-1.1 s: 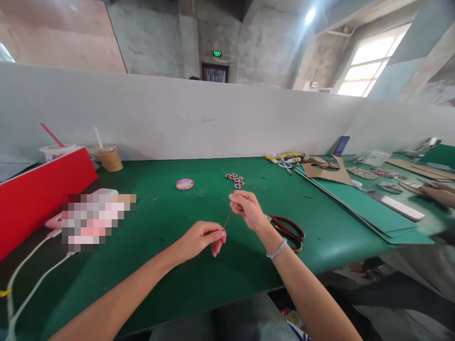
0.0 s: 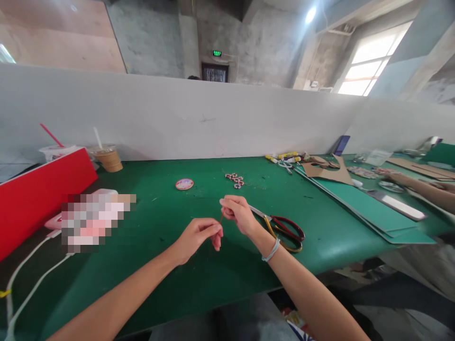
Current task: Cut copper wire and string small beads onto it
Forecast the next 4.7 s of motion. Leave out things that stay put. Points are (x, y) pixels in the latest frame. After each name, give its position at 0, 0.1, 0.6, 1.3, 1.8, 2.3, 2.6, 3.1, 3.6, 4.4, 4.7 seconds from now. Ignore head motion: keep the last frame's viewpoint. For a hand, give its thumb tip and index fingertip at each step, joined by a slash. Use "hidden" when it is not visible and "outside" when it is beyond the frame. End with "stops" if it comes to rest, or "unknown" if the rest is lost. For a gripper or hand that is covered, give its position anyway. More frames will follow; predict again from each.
thin copper wire strand: (221, 221) (221, 225) (232, 212) (224, 207) (219, 203) (222, 190) (222, 194) (214, 213) stops
left hand: (223, 225)/(223, 238) (224, 228)/(224, 241) (224, 227)/(225, 237) (219, 222)/(217, 228) (213, 214)/(211, 221) (213, 215)/(213, 222) (212, 215)/(211, 223) (214, 217)/(214, 223) (210, 220)/(211, 218) stops
right hand: (221, 201)/(234, 211) (225, 198)/(238, 207) (242, 184)/(250, 196) (246, 182)/(252, 194) (226, 198)/(230, 203) (213, 214)/(215, 214) (213, 214)/(218, 215) (212, 213)/(219, 215) stops

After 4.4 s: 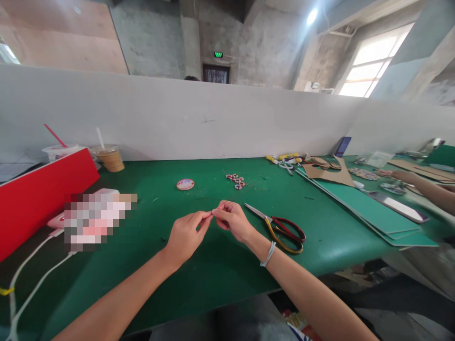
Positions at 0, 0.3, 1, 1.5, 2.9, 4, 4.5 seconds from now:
thin copper wire strand: (213, 213) (213, 213) (212, 213) (212, 213) hidden hidden (227, 205)
left hand: (210, 219)/(211, 219) (209, 221)/(211, 219) (209, 220)/(211, 220) (209, 219)/(209, 219) (212, 217)/(211, 227) (215, 221)/(214, 231) (219, 223)/(220, 231)
right hand: (213, 211)/(221, 213) (213, 211)/(223, 214) (214, 210)/(223, 214) (213, 210)/(223, 215) (217, 206)/(225, 210) (239, 190)/(248, 196) (232, 197)/(242, 202)

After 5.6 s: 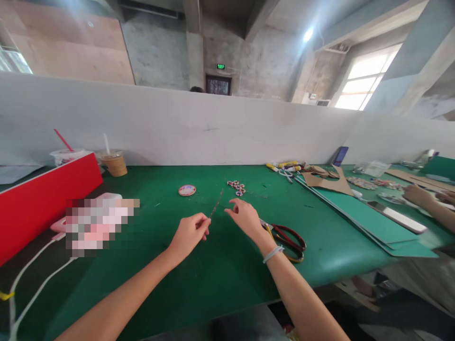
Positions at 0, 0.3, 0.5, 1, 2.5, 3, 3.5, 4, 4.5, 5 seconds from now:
thin copper wire strand: (216, 204) (214, 210) (213, 215) (209, 227) (209, 227) (209, 227) (209, 227) hidden hidden hidden
thin copper wire strand: hidden hidden hidden hidden (212, 217) (215, 218) (221, 196) (213, 220) (211, 231) (213, 226)
left hand: (211, 221)/(210, 229) (213, 228)/(214, 235) (211, 231)/(214, 234) (208, 220)/(210, 213) (208, 219)/(210, 219) (210, 220)/(212, 224) (193, 201)/(191, 201) (201, 204)/(214, 210) (209, 211)/(209, 229) (220, 226)/(215, 249)
right hand: (227, 209)/(229, 204) (227, 213)/(226, 212) (231, 212)/(230, 212) (235, 203)/(232, 206) (215, 218)/(211, 217) (217, 214)/(216, 215) (216, 213)/(215, 216) (215, 215)/(215, 219) (216, 220)/(214, 226) (216, 221)/(215, 224)

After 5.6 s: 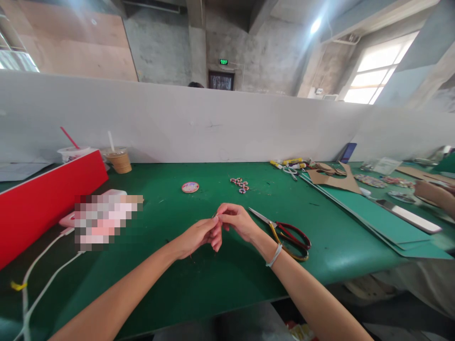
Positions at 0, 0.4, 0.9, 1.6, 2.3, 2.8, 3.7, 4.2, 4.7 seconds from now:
thin copper wire strand: (217, 218) (217, 219) (217, 220) (217, 221) hidden hidden hidden (219, 241) (221, 244)
left hand: (218, 214)/(214, 235) (216, 214)/(213, 237) (219, 215)/(212, 237) (216, 214)/(214, 239) (220, 216)/(225, 223) (217, 217)/(222, 226) (216, 215)/(222, 225) (216, 215)/(221, 223) (218, 216)/(222, 227)

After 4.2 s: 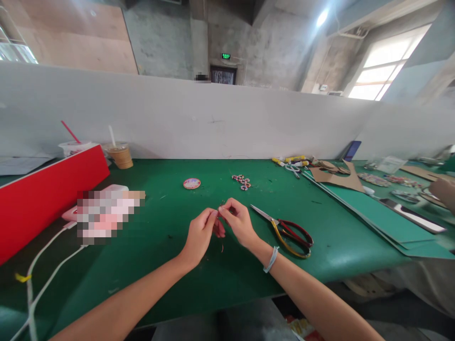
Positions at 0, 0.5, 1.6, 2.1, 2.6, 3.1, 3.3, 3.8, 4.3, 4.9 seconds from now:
thin copper wire strand: (221, 237) (223, 240) (223, 242) (223, 244) (227, 213) (239, 212) (242, 207) (255, 191) (245, 213) (241, 215)
left hand: (218, 211)/(223, 219) (220, 212)/(225, 223) (221, 213)/(223, 226) (223, 213)/(225, 225) (225, 216)/(227, 226) (233, 227)/(232, 240) (233, 228)/(230, 242) (225, 213)/(226, 222) (237, 232)/(234, 243) (236, 229)/(247, 236)
right hand: (220, 208)/(224, 214) (220, 208)/(225, 213) (220, 209)/(213, 210) (221, 210)/(223, 224) (230, 199)/(231, 213) (247, 188)/(246, 201) (251, 187)/(251, 199) (260, 183)/(256, 193) (255, 186)/(253, 198) (250, 185)/(246, 195)

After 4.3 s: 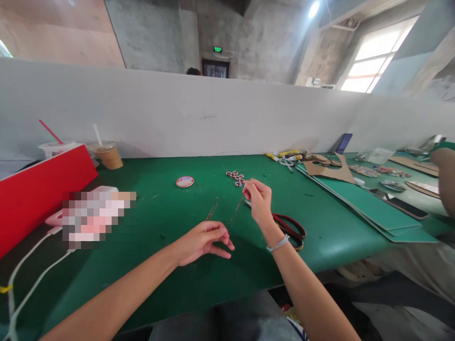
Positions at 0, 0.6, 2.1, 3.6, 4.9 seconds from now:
thin copper wire strand: (237, 209) (233, 213) (234, 215) (202, 195) (219, 196)
left hand: (228, 230)/(226, 240) (227, 227)/(239, 233) (231, 236)/(231, 249) (212, 207)/(221, 211) (215, 211)/(217, 207)
right hand: (247, 182)/(245, 194) (242, 181)/(238, 192) (243, 181)/(240, 192) (218, 201)/(219, 209) (220, 198)/(222, 179)

